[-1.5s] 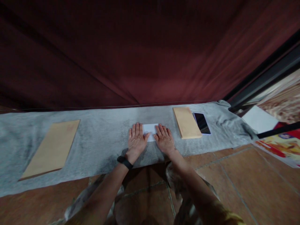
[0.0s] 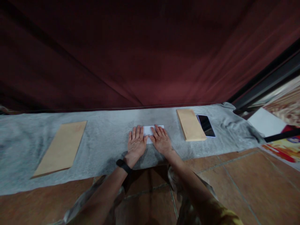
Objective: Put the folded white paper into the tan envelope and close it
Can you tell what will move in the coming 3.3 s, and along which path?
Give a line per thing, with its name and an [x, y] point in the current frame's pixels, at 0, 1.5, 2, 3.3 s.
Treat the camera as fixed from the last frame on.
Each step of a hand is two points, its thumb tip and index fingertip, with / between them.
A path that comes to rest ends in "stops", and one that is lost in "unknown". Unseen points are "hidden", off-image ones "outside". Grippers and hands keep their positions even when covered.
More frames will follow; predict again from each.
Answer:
left hand: [145, 137]/[143, 128] [149, 141]/[147, 130] [149, 141]/[147, 130] [156, 152]/[158, 140]
right hand: [151, 137]/[152, 128] [161, 136]/[163, 127] [159, 136]/[160, 127] [159, 140]/[159, 131]

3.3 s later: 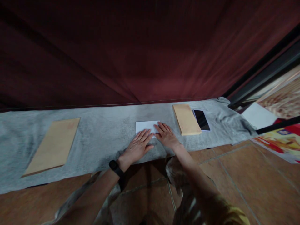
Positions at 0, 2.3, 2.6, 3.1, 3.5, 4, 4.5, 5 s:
tan envelope: [55, 145] [38, 142] [90, 138] [106, 141] [106, 141] [106, 140] [106, 140] [103, 142]
left hand: [152, 147]/[154, 136] [32, 150]/[29, 147] [105, 143]/[102, 143] [116, 153]/[114, 154] [125, 155]/[125, 130] [125, 151]/[124, 128] stops
right hand: [155, 135]/[155, 126] [147, 140]/[145, 133] [147, 140]/[144, 133] [148, 140]/[145, 133] [148, 140]/[144, 133] [145, 136]/[141, 132] [130, 139]/[131, 138] [127, 137]/[128, 139]

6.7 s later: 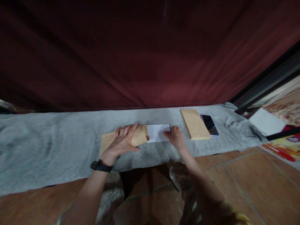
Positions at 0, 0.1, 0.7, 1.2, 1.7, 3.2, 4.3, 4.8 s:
folded white paper: [158, 133] [158, 133] [162, 126] [157, 133] [154, 133] [164, 129] hidden hidden
tan envelope: [125, 139] [124, 139] [123, 139] [124, 138] [130, 137] [147, 127] [156, 125] [157, 127]
left hand: [137, 148]/[137, 124] [136, 148]/[135, 124] [136, 147]/[134, 123] [137, 147]/[136, 122] [141, 148]/[142, 124] [152, 143]/[148, 121] [153, 142]/[145, 129] [149, 143]/[147, 133]
right hand: [166, 132]/[171, 130] [166, 133]/[171, 130] [170, 127]/[170, 125] [166, 131]/[165, 129] [161, 130]/[162, 132] [160, 131]/[161, 128] [164, 137]/[166, 132] [162, 143]/[159, 132]

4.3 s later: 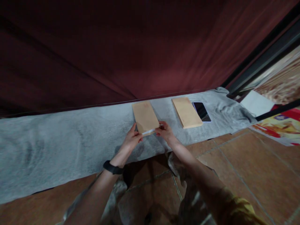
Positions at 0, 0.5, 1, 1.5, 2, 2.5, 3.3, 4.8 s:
left hand: [143, 135]/[135, 123] [140, 137]/[138, 127] [140, 137]/[139, 128] [141, 137]/[142, 129] [143, 140]/[145, 133] [140, 135]/[143, 132] [149, 147]/[151, 135] [141, 135]/[140, 133]
right hand: [155, 129]/[157, 124] [153, 136]/[150, 125] [150, 136]/[145, 131] [151, 135]/[146, 132] [155, 136]/[150, 134] [156, 132]/[154, 133] [144, 144]/[142, 134] [153, 144]/[155, 132]

